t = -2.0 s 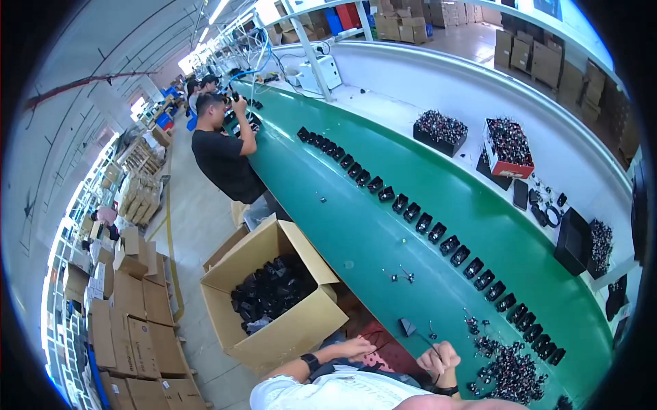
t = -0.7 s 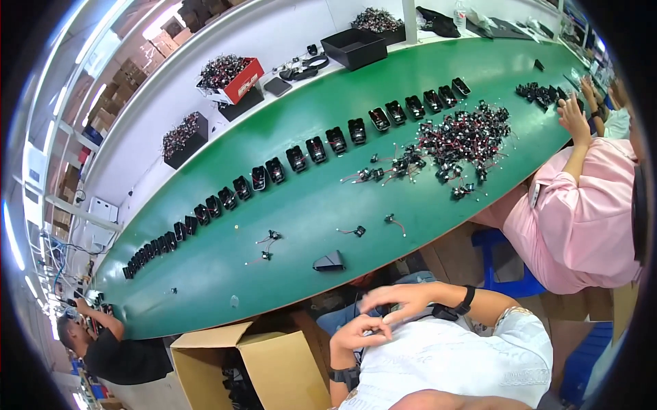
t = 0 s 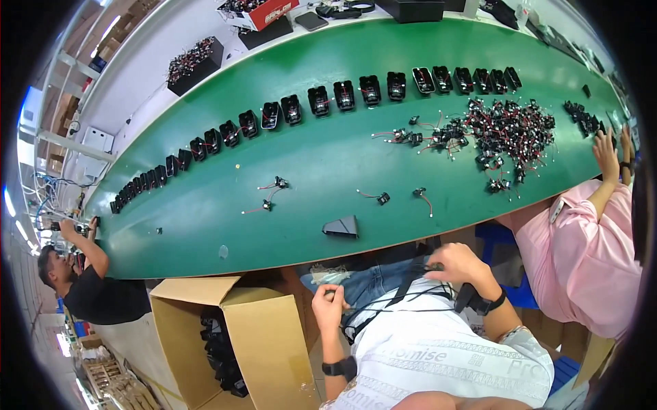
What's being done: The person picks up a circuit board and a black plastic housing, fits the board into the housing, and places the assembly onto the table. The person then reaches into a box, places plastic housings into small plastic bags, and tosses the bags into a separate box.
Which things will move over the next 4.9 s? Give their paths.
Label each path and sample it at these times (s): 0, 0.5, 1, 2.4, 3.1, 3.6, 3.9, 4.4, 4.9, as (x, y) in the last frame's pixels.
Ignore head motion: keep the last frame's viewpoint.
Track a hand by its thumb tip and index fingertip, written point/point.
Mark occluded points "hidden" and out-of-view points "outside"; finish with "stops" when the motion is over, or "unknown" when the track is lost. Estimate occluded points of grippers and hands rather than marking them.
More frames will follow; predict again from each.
black plastic housing: (341, 227) (341, 227) (341, 227) (319, 218) (344, 217) (341, 219) (347, 227) (343, 222) (344, 221)
small circuit board with red wire: (419, 193) (426, 177) (433, 156) (405, 184) (376, 209) (369, 220) (367, 224) (370, 223) (355, 241)
left hand: (342, 288)/(339, 290) (305, 295)/(305, 293) (206, 364)/(202, 365) (321, 225)/(312, 209) (327, 211)/(342, 189) (337, 217)/(340, 199) (356, 225)/(349, 210) (320, 213)/(339, 198) (324, 217)/(338, 204)
right hand: (428, 273)/(432, 266) (423, 181)/(420, 172) (433, 145)/(426, 144) (397, 188)/(396, 178) (377, 209)/(377, 203) (372, 218)/(373, 212) (371, 222)/(369, 216) (375, 221)/(373, 215) (366, 239)/(360, 229)

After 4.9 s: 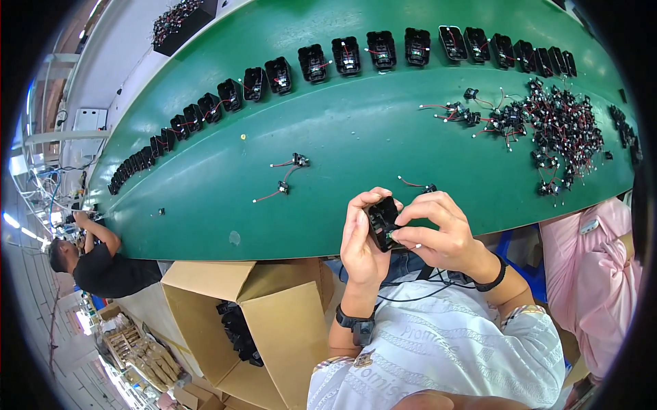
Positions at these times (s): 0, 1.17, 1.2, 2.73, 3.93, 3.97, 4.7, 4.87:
black plastic housing: (384, 222) (383, 222) (384, 223) (438, 178) (581, 74) stops
left hand: (358, 213)/(375, 195) (355, 214)/(372, 198) (355, 217)/(373, 201) (392, 202)/(388, 184) (416, 214)/(415, 206) (417, 214)/(416, 206) (404, 194)/(407, 171) (315, 271)/(307, 258)
right hand: (406, 241)/(402, 234) (408, 245)/(409, 198) (406, 245)/(407, 194) (457, 212)/(461, 189) (590, 82)/(585, 59) (589, 84)/(584, 61) (441, 199)/(424, 162) (416, 218)/(390, 195)

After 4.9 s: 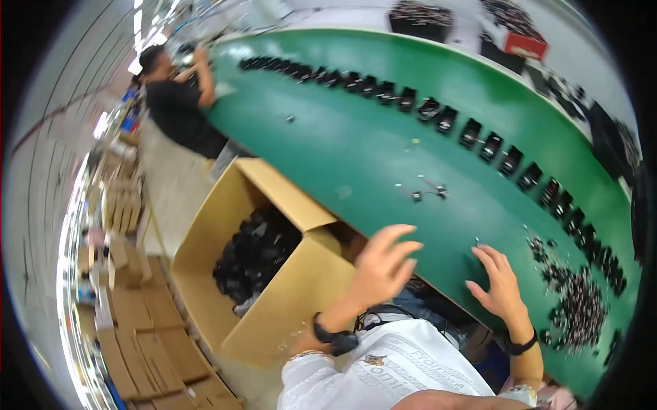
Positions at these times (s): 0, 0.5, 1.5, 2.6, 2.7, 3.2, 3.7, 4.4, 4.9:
small black circuit board: (289, 119) (289, 119) (289, 119) (297, 124) (284, 137) (267, 204) (271, 207) (305, 234) (318, 255)
left hand: (405, 260)/(413, 246) (247, 266)/(243, 260) (257, 252)/(240, 235) (258, 259)/(255, 249) (256, 250)/(254, 240) (278, 207)/(266, 192) (283, 212)/(270, 205) (319, 239)/(304, 223) (339, 259)/(320, 251)
right hand: (476, 285)/(478, 256) (484, 245)/(483, 230) (487, 201)/(486, 187) (295, 131)/(294, 124) (285, 145)/(285, 141) (282, 207)/(284, 203) (287, 210)/(286, 203) (315, 230)/(320, 231) (328, 248)/(330, 245)

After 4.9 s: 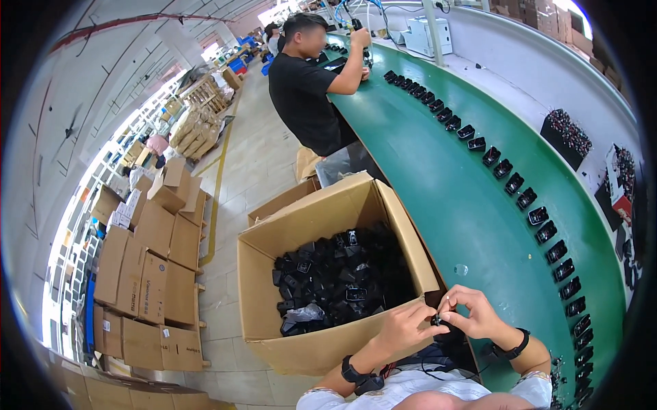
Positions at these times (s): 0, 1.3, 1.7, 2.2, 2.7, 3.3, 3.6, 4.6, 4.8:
small black circuit board: (436, 320) (465, 307) (483, 310) (486, 321) (489, 330) (501, 325) (501, 325) (498, 319) (507, 331)
left hand: (445, 328)/(431, 314) (459, 292)/(465, 313) (477, 318)/(480, 299) (479, 307)/(483, 322) (487, 341)/(487, 324) (505, 329)/(502, 316) (505, 329)/(503, 315) (489, 307)/(498, 320) (483, 309)/(488, 325)
right hand: (444, 316)/(445, 315) (472, 310)/(476, 307) (490, 311)/(494, 309) (491, 322)/(496, 319) (494, 331)/(500, 328) (507, 322)/(502, 322) (508, 320)/(501, 322) (505, 327)/(508, 315) (495, 340)/(501, 332)

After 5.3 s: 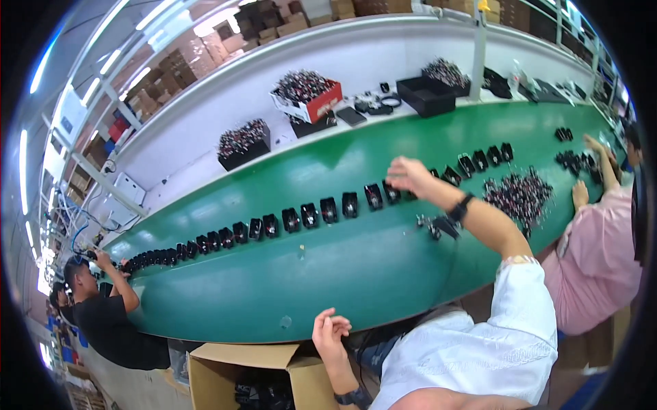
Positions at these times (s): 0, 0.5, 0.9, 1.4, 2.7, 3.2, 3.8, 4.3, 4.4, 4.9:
small black circuit board: (396, 196) (440, 121) (405, 97) (355, 69) hidden hidden hidden hidden hidden hidden
handful of black plastic housings: hidden hidden hidden hidden hidden hidden outside (237, 404) (211, 395) (286, 282)
left hand: (328, 318)/(335, 312) (326, 349)/(325, 346) (313, 367)/(311, 363) unknown
right hand: (384, 191)/(380, 196) (398, 185)/(395, 184) (428, 140)/(424, 137) (394, 100)/(388, 93) (270, 383)/(256, 365) (272, 395)/(283, 374) outside/(299, 405) (219, 409)/(226, 405) (200, 395)/(205, 390) (280, 275)/(280, 271)

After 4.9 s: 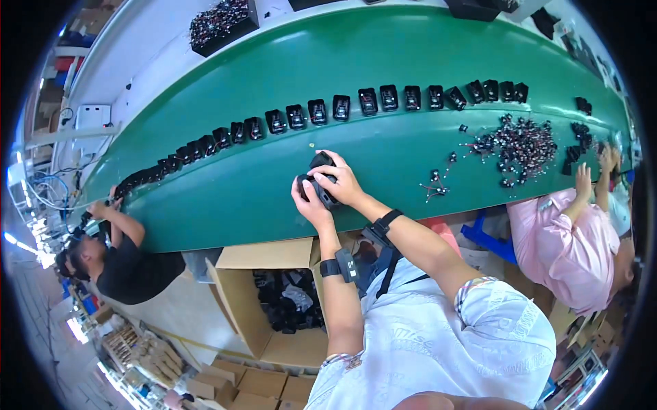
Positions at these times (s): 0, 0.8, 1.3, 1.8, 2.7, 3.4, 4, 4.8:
handful of black plastic housings: (319, 181) (288, 209) stops
small clear plastic bag: hidden (288, 306) (311, 290) (301, 323) hidden (320, 310) (328, 307) (321, 328)
small clear plastic bag: hidden hidden hidden (327, 284) (302, 295) (324, 284) (270, 285) (321, 248)
left hand: (303, 182)/(298, 177) (303, 301)/(285, 301) (321, 290)/(311, 287) (299, 315)/(299, 319) (335, 284)/(336, 282) (326, 315)/(317, 311) (319, 303)/(316, 301) (315, 335)/(318, 333)
right hand: (315, 179)/(312, 171) (293, 173)/(284, 162) (325, 275)/(323, 271) (322, 280)/(318, 282) (297, 291)/(296, 290) (329, 283)/(321, 283) (274, 281)/(275, 281) (320, 265)/(322, 262)

